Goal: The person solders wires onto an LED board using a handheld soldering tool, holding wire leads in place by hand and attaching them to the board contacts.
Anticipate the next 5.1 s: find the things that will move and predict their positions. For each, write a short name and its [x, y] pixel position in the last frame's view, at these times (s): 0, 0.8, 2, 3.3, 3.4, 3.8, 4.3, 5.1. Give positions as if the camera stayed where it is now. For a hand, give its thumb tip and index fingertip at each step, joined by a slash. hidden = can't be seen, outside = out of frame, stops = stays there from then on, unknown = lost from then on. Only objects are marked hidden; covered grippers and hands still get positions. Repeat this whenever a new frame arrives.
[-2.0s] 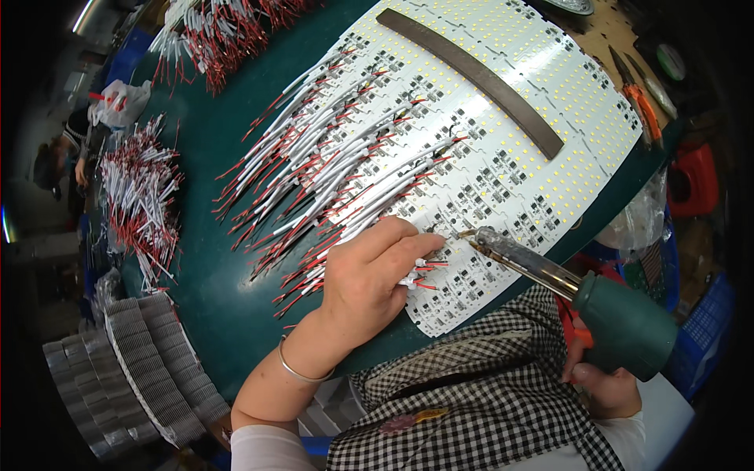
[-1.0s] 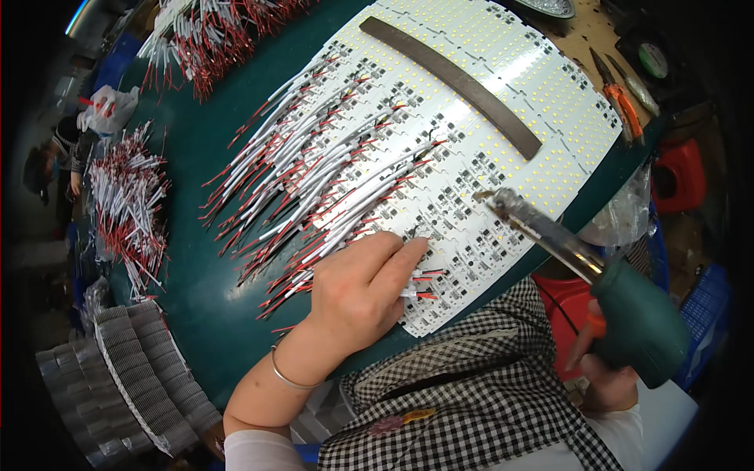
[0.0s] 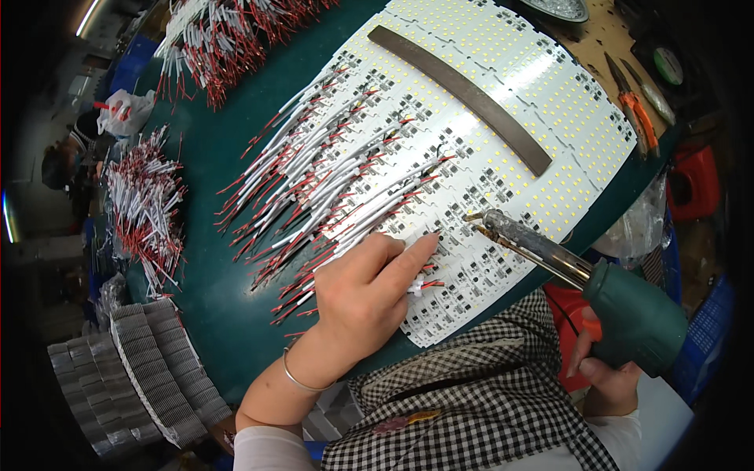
green soldering gun: [606, 290] [583, 292] [592, 300] [579, 319] [575, 323] [642, 291] [648, 277] [622, 275]
small bunch of red and white wires: [417, 284] [427, 286] [418, 281] [418, 278] [420, 279] [426, 274] [399, 261] [423, 266]
left hand: [395, 269]/[431, 234] [405, 271]/[432, 240] [393, 275]/[433, 242] [387, 275]/[437, 246] [388, 277]/[437, 246] [405, 272]/[437, 247] [409, 255]/[412, 211] [397, 259]/[446, 212]
right hand: [577, 370]/[597, 303] [559, 360]/[567, 313] [567, 370]/[581, 312] [555, 380]/[573, 327] [557, 379]/[577, 322] [601, 365]/[626, 294] [606, 358]/[628, 290] [596, 354]/[612, 283]

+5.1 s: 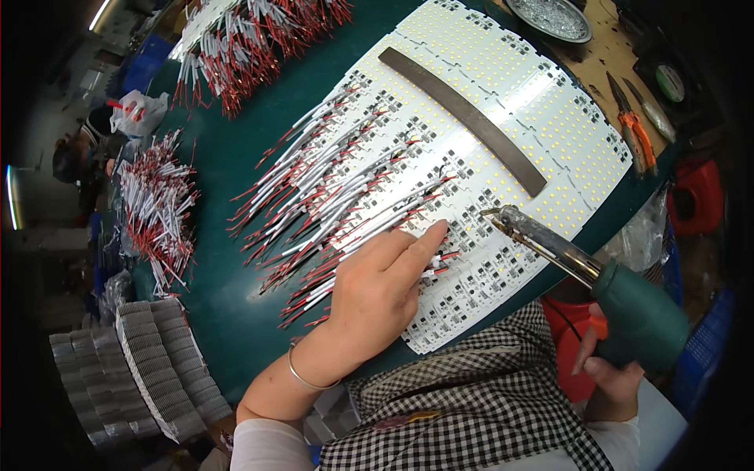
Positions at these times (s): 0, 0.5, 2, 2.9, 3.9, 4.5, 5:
green soldering gun: [614, 288] [595, 310] [624, 290] [587, 325] [629, 300] [614, 278] [604, 298]
small bunch of red and white wires: [423, 276] [435, 285] [439, 281] [449, 292] [437, 274] [364, 250] [431, 287]
left hand: [399, 269]/[445, 226] [413, 271]/[440, 244] [399, 279]/[441, 243] [430, 281]/[446, 251] [426, 269]/[448, 246] [394, 227]/[404, 205] [416, 264]/[453, 241]
right hand: [586, 363]/[604, 296] [575, 376]/[591, 310] [593, 361]/[600, 302] [554, 385]/[571, 341] [587, 379]/[610, 309] [588, 357]/[593, 292] [579, 371]/[592, 312]

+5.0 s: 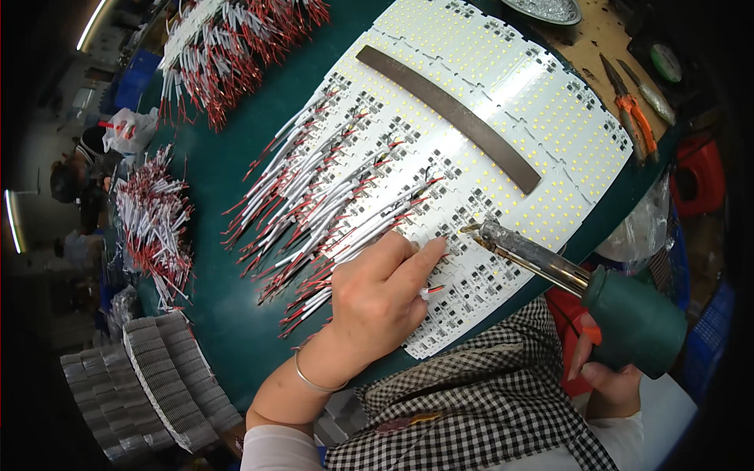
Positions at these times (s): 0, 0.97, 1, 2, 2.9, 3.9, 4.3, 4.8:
green soldering gun: [606, 294] [594, 292] [592, 292] [603, 290] [623, 268] [600, 311] [627, 289] [700, 241]
small bunch of red and white wires: [424, 292] [439, 287] [440, 287] [446, 291] [448, 292] [455, 272] [455, 274] [399, 284]
left hand: [408, 269]/[444, 244] [420, 263]/[453, 232] [420, 263]/[453, 231] [420, 266]/[451, 233] [427, 272]/[445, 233] [420, 269]/[456, 242] [434, 268]/[452, 241] [401, 266]/[420, 234]
right hand: [580, 371]/[594, 309] [567, 362]/[583, 315] [565, 362]/[580, 317] [579, 359]/[597, 300] [593, 360]/[604, 294] [562, 380]/[581, 346] [587, 376]/[602, 306] [656, 352]/[681, 265]

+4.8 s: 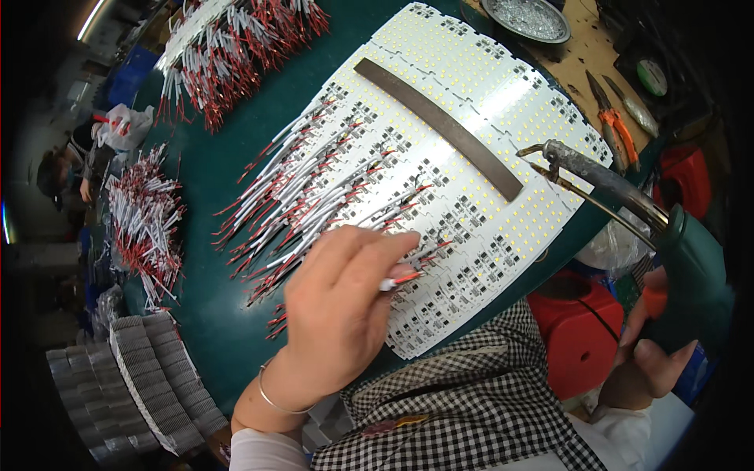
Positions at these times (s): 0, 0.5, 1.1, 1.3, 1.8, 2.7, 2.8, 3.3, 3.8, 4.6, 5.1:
green soldering gun: [677, 241] [626, 261] [618, 266] [617, 268] [603, 274] [578, 279] [587, 278] [611, 283] [597, 298] [595, 295] [608, 290]
left hand: [391, 267]/[409, 236] [429, 248]/[444, 214] [421, 245]/[443, 223] [415, 248]/[446, 224] [421, 241]/[449, 224] [430, 238]/[451, 223] [429, 239]/[452, 222] [426, 238]/[446, 217] [435, 239]/[454, 226] [425, 242]/[456, 226] [428, 240]/[459, 227]
right hand: [638, 345]/[660, 265] [600, 350]/[614, 276] [600, 343]/[603, 286] [598, 345]/[602, 289] [584, 351]/[591, 291] [560, 348]/[574, 314] [569, 350]/[577, 307] [589, 355]/[594, 299] [569, 369]/[582, 314] [565, 364]/[577, 328] [579, 361]/[590, 303]

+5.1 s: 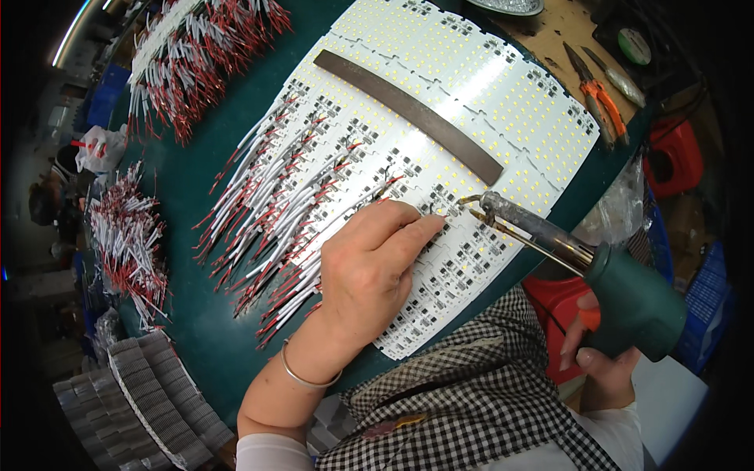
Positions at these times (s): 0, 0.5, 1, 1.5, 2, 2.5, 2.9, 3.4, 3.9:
green soldering gun: [607, 274] [656, 216] [600, 8] [666, 65] [632, 151] [628, 167] [605, 180] [596, 246] [559, 330]
thick bunch of red and white wires: hidden hidden hidden hidden [139, 244] [169, 324] [185, 343] [263, 375] [371, 376]
left hand: [407, 236]/[438, 220] [411, 241]/[439, 225] [322, 303]/[325, 293] [172, 307]/[158, 298] [163, 235]/[149, 238] [154, 302]/[160, 308] [183, 333]/[173, 318] [271, 359]/[264, 348] [369, 366]/[378, 343]
right hand: [579, 353]/[588, 289] [630, 318]/[632, 237] [598, 53]/[591, 46] [671, 123]/[660, 80] [615, 254]/[612, 174] [616, 257]/[614, 190] [588, 278]/[586, 201] [574, 343]/[581, 264] [550, 396]/[552, 340]

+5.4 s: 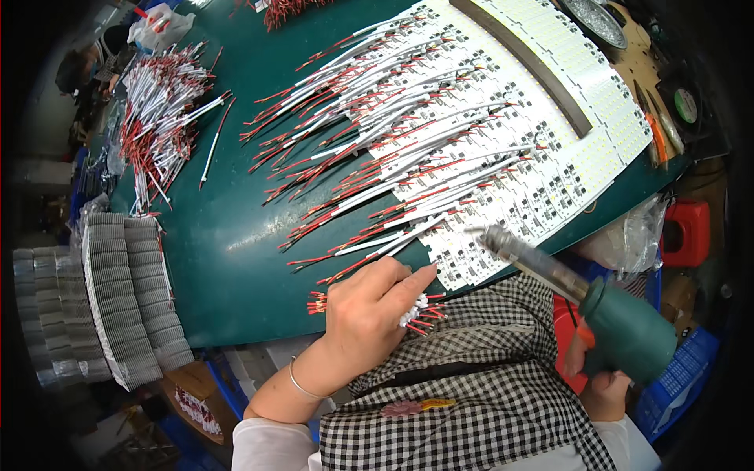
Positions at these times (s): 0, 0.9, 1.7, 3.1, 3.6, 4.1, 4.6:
green soldering gun: [601, 306] [567, 319] [596, 326] [630, 297] [610, 313] [591, 318] [579, 318]
thick bunch of red and white wires: [406, 311] [409, 315] [408, 314] [410, 318] [415, 315] [424, 315] [432, 316]
left hand: [395, 300]/[429, 270] [402, 304]/[429, 271] [406, 301]/[434, 276] [405, 302]/[434, 274] [419, 292]/[443, 270] [412, 300]/[448, 267] [422, 297]/[451, 264]
right hand: [603, 386]/[592, 301] [546, 379]/[546, 342] [581, 389]/[598, 324] [603, 372]/[611, 306] [592, 381]/[601, 321] [570, 380]/[594, 321] [556, 381]/[578, 324]

